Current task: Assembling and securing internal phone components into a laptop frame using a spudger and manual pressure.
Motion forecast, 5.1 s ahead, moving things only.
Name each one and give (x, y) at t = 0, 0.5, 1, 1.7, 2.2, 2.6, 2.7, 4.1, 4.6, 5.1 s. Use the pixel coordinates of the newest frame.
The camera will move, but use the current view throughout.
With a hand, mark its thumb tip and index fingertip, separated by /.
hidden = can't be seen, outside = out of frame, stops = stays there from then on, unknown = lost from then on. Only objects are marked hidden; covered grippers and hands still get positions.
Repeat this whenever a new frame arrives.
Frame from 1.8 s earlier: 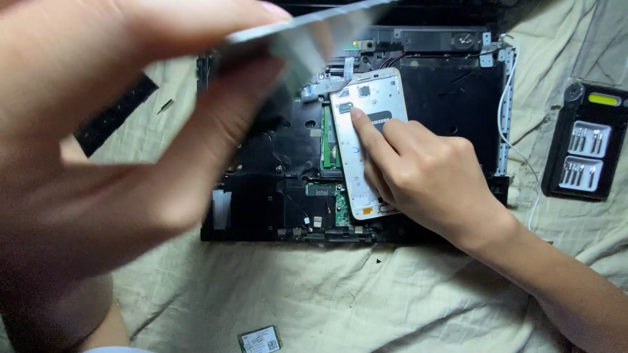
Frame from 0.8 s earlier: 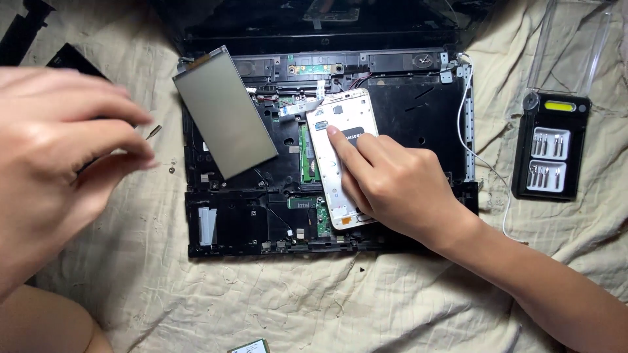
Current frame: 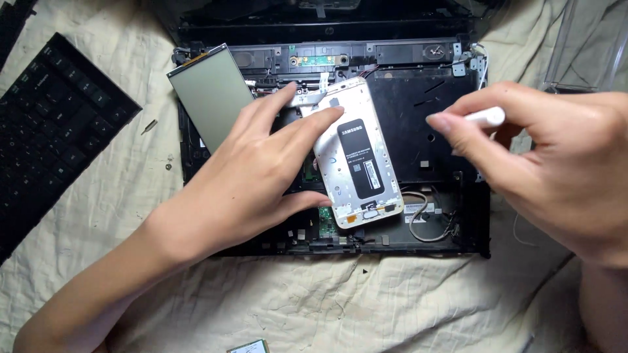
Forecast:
white precision screwdriver: (479, 120) (467, 108) (414, 87) (407, 95) (409, 93) (407, 95) (407, 96) hidden hidden hidden
left hand: (327, 206)/(334, 110) (363, 238)/(354, 101) (366, 243)/(347, 99) (367, 245)/(343, 97) (367, 231)/(338, 94) stops
right hand: (437, 111)/(453, 118) (454, 110)/(450, 113) (383, 92)/(400, 82) (378, 91)/(392, 81) (377, 91)/(393, 80) (372, 92)/(393, 82) (372, 92)/(392, 82) (372, 88)/(360, 73) (382, 105)/(350, 88) (394, 107)/(347, 95)

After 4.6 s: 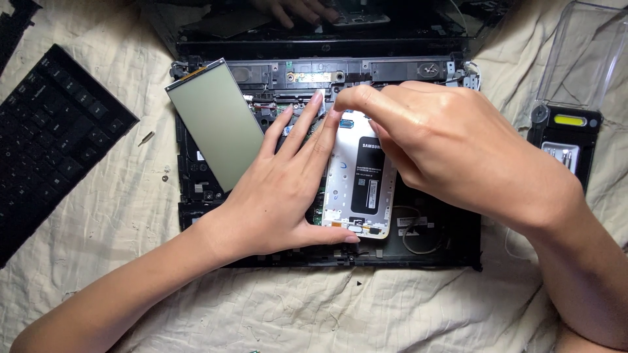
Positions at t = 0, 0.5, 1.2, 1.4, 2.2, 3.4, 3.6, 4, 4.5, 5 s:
white precision screwdriver: hidden hidden hidden (384, 119) (402, 116) (393, 109) (397, 119) (403, 115) (404, 120) (399, 97)
left hand: (362, 242)/(337, 111) (363, 243)/(339, 110) (363, 242)/(341, 110) (363, 242)/(343, 110) (361, 236)/(379, 152) stops
right hand: (378, 122)/(348, 106) (390, 124)/(345, 113) (386, 134)/(351, 114) (364, 124)/(394, 118) (384, 119)/(384, 101) (381, 121)/(388, 107) (383, 124)/(385, 104) (379, 125)/(388, 111) (384, 124)/(381, 103) (390, 108)/(417, 116)

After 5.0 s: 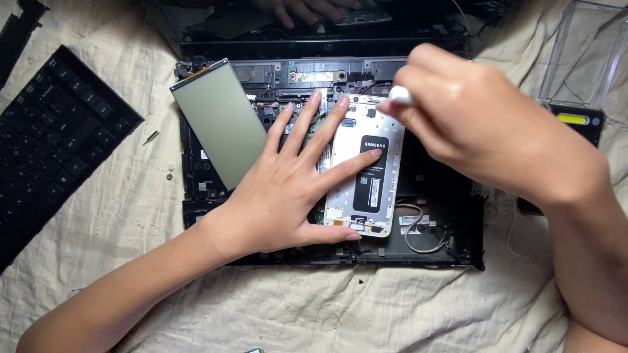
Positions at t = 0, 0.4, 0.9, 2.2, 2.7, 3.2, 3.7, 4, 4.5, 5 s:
white precision screwdriver: (398, 96) (382, 118) (371, 125) (500, 29) (440, 102) (435, 102) (427, 107) (422, 109) (413, 114) (417, 118)
right hand: (389, 107)/(416, 115) (379, 122)/(400, 119) (397, 114)/(395, 119) (448, 37)/(469, 51) (413, 113)/(432, 112) (411, 107)/(430, 108) (398, 106)/(443, 109) (401, 102)/(424, 105) (409, 122)/(393, 92) (408, 129)/(408, 99)

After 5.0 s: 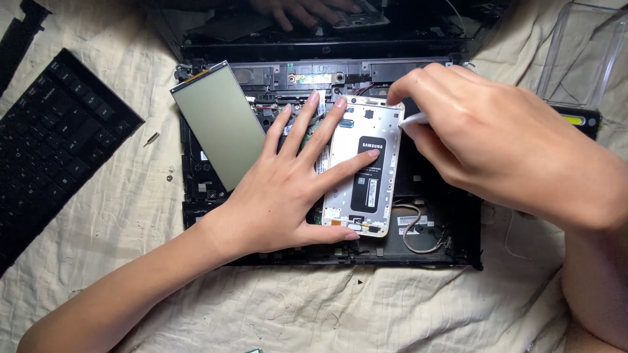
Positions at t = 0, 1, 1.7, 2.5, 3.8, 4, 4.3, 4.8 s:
white precision screwdriver: (416, 119) (401, 105) (409, 110) (418, 116) (459, 58) (468, 53) (461, 58) (461, 61)
right hand: (407, 129)/(406, 99) (404, 117)/(410, 103) (409, 120)/(410, 99) (407, 123)/(410, 104) (448, 68)/(446, 48) (449, 66)/(449, 47) (450, 69)/(448, 48) (438, 70)/(440, 56)

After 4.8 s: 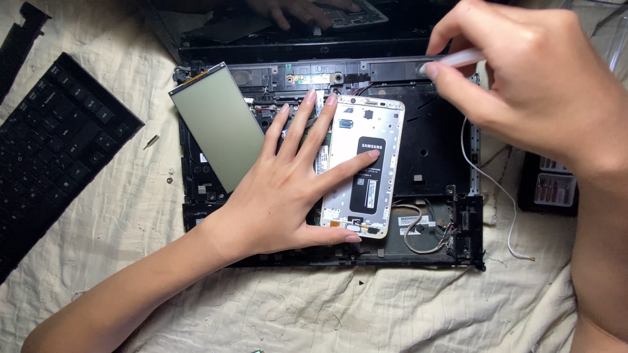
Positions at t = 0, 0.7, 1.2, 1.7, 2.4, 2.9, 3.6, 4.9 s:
white Samsung phone frame: (362, 167) (364, 177) (364, 177) (363, 177) stops
white precision screwdriver: (458, 60) (383, 107) (382, 108) hidden hidden hidden hidden (353, 108)
left hand: (361, 238)/(377, 152) (360, 245)/(379, 162) stops
right hand: (436, 69)/(438, 55) (357, 107)/(370, 105) (357, 109)/(374, 107) (343, 100)/(376, 99) (348, 111)/(334, 85) (353, 125)/(305, 97) (349, 123)/(330, 102) (342, 114)/(349, 101)

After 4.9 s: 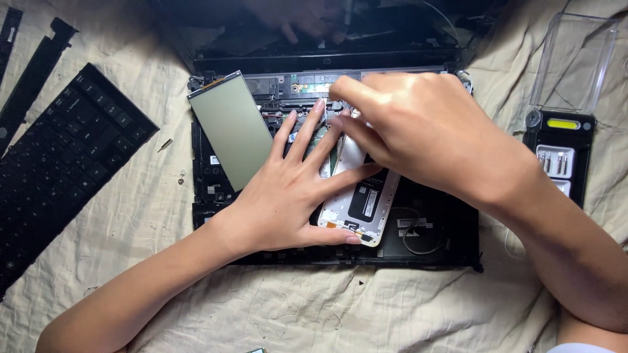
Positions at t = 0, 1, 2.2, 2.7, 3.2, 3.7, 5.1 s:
white Samsung phone frame: (361, 179) (365, 178) (366, 177) (368, 175) (369, 176) (367, 178) (361, 147)
white precision screwdriver: (356, 113) hidden hidden (469, 46) (460, 45) (474, 39) (404, 100)
left hand: (361, 240)/(380, 164) (362, 240)/(381, 165) (363, 240)/(382, 163) (364, 242)/(384, 162) (363, 244)/(384, 162) (297, 168)/(404, 163) (342, 180)/(332, 101)
right hand: (346, 118)/(353, 106) (356, 121)/(364, 111) (354, 119)/(361, 110) (439, 54)/(441, 42) (435, 57)/(434, 44) (442, 48)/(447, 37) (382, 98)/(393, 95)

